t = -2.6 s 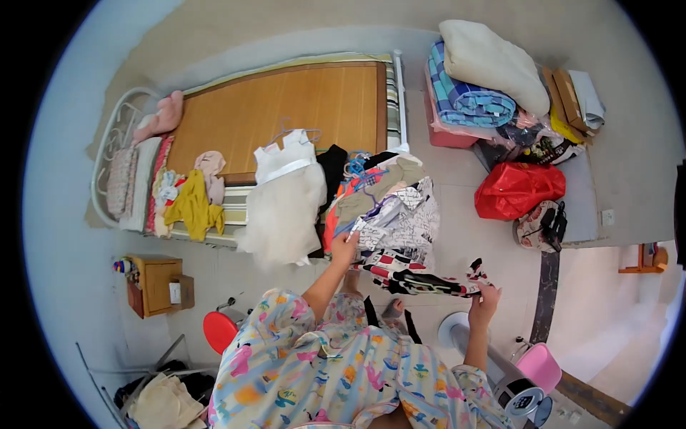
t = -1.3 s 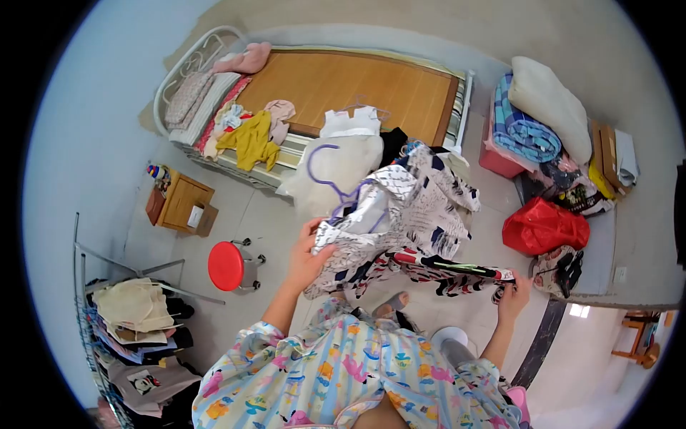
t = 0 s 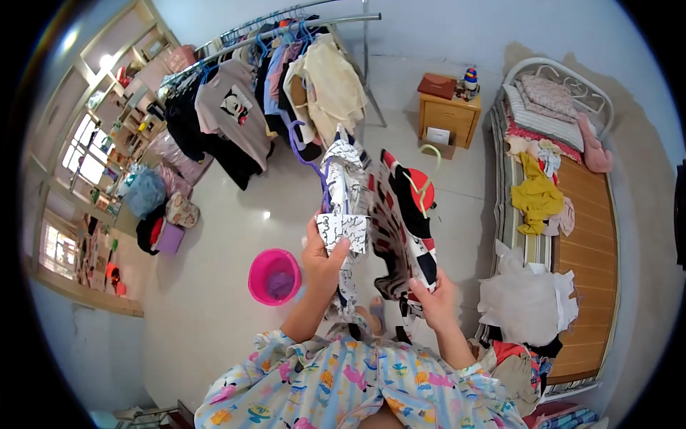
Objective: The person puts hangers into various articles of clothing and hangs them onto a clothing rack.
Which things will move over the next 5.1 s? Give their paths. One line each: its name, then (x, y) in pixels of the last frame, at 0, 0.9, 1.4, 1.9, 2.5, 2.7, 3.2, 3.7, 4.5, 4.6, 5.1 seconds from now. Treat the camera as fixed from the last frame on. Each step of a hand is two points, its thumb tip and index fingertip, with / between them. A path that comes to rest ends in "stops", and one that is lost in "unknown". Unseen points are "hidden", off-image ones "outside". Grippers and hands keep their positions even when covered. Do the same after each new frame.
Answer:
red, black and white patterned garment on green hanger: (402, 231) (294, 179) (271, 131) (259, 117) (265, 88) (262, 89) (249, 79) (235, 88) stops
white script-print shirt on purple hanger: (346, 209) (219, 172) (215, 120) (221, 90) (219, 83) (216, 81) (205, 77) (205, 80) (208, 80) (208, 79) (204, 73)
pink and blue garment on purple hanger: hidden (198, 178) (200, 142) (207, 99) (193, 88) (191, 84) (206, 83) (195, 78) stops
left hand: (344, 241)/(342, 222) (227, 182)/(223, 173) (224, 154)/(229, 157) (212, 111)/(216, 114) (191, 98)/(194, 102) (193, 87)/(196, 92) (203, 87)/(203, 87) (206, 88)/(210, 87) (208, 90)/(209, 89) (205, 91)/(206, 90) (205, 92)/(202, 86)
right hand: (409, 284)/(416, 273) (243, 199)/(243, 183) (230, 134)/(231, 126) (233, 106)/(233, 102) (225, 89)/(227, 84) (220, 89)/(223, 84) (208, 84)/(211, 80) (205, 87)/(209, 85) (212, 86)/(217, 86) (207, 88)/(213, 86) (229, 102)/(232, 100)

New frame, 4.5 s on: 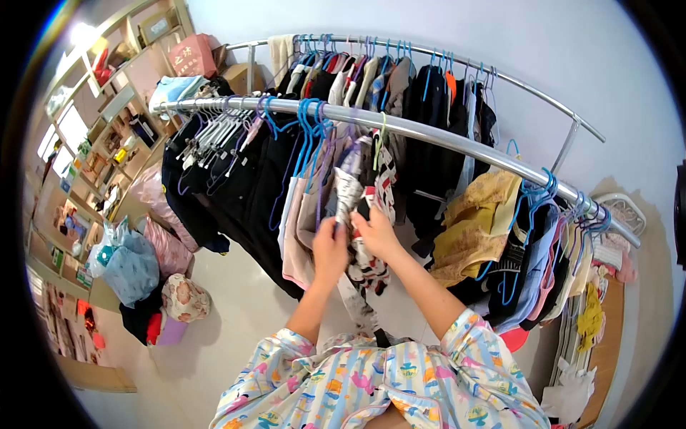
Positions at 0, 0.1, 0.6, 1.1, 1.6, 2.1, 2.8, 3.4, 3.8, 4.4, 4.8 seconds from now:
white script-print shirt on purple hanger: (346, 198) (340, 188) (354, 185) hidden hidden hidden hidden hidden hidden hidden hidden
left hand: (343, 227)/(342, 221) (326, 220)/(325, 215) (366, 262)/(361, 245) (561, 357)/(573, 347) (586, 393)/(593, 388) (600, 403)/(602, 401) outside outside outside unknown
right hand: (353, 215)/(361, 214) (341, 220)/(351, 211) (421, 288)/(421, 278) (550, 386)/(551, 381) (571, 421)/(572, 418) outside outside outside outside unknown

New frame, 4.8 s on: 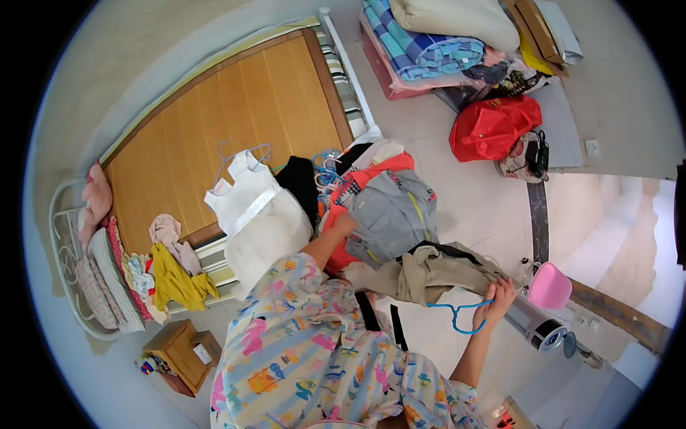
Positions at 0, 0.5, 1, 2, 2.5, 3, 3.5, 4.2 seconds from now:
khaki garment on blue hanger: (434, 276) (431, 291) (457, 315) (276, 427) outside outside outside outside
grey jacket with yellow zip on hanger: (391, 214) (405, 226) (410, 318) outside outside outside outside outside
left hand: (358, 222)/(348, 209) (386, 210)/(383, 205) (378, 324)/(377, 313) outside outside outside outside outside
right hand: (493, 285)/(492, 286) (485, 308)/(486, 308) (521, 343)/(521, 340) outside outside outside outside outside

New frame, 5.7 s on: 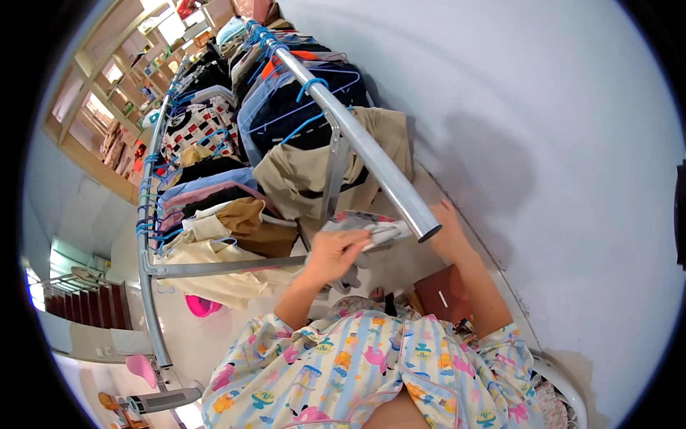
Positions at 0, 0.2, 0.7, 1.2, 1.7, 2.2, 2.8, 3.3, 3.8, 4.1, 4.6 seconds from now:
khaki garment on blue hanger: (327, 166) (327, 166) (330, 159) (282, 167) (260, 151) (260, 151) (260, 151) hidden hidden hidden hidden
grey jacket with yellow zip on hanger: (370, 231) (418, 247) (417, 189) (348, 138) (324, 138) (324, 144) (324, 144) (324, 144) hidden hidden hidden
left hand: (366, 243)/(366, 233) (399, 234)/(401, 220) (301, 157)/(304, 144) (267, 100)/(266, 100) (276, 132)/(273, 125) (351, 284)/(347, 273) (291, 423)/(281, 420) outside outside outside outside
right hand: (421, 225)/(418, 218) (457, 214)/(456, 209) (458, 138)/(458, 132) (379, 75)/(379, 70) (362, 88)/(362, 82) (399, 277)/(395, 272) (310, 403)/(306, 401) outside outside outside outside

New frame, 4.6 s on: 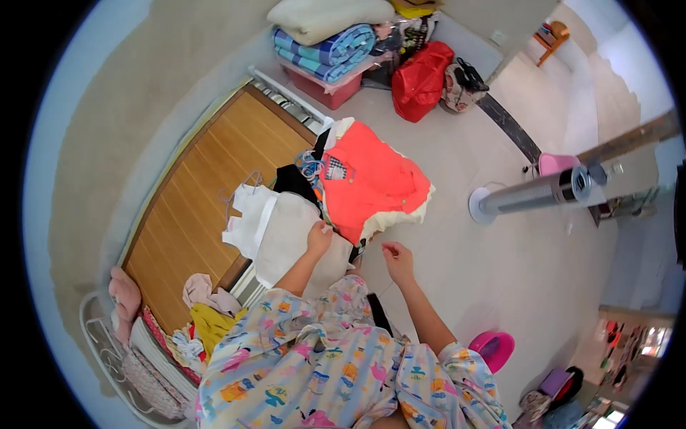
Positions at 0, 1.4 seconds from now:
coral top with checked collar: (370, 180) (391, 158)
left hand: (331, 229)/(325, 222) (368, 192)/(370, 183)
right hand: (386, 250)/(384, 245) (403, 152)/(396, 127)

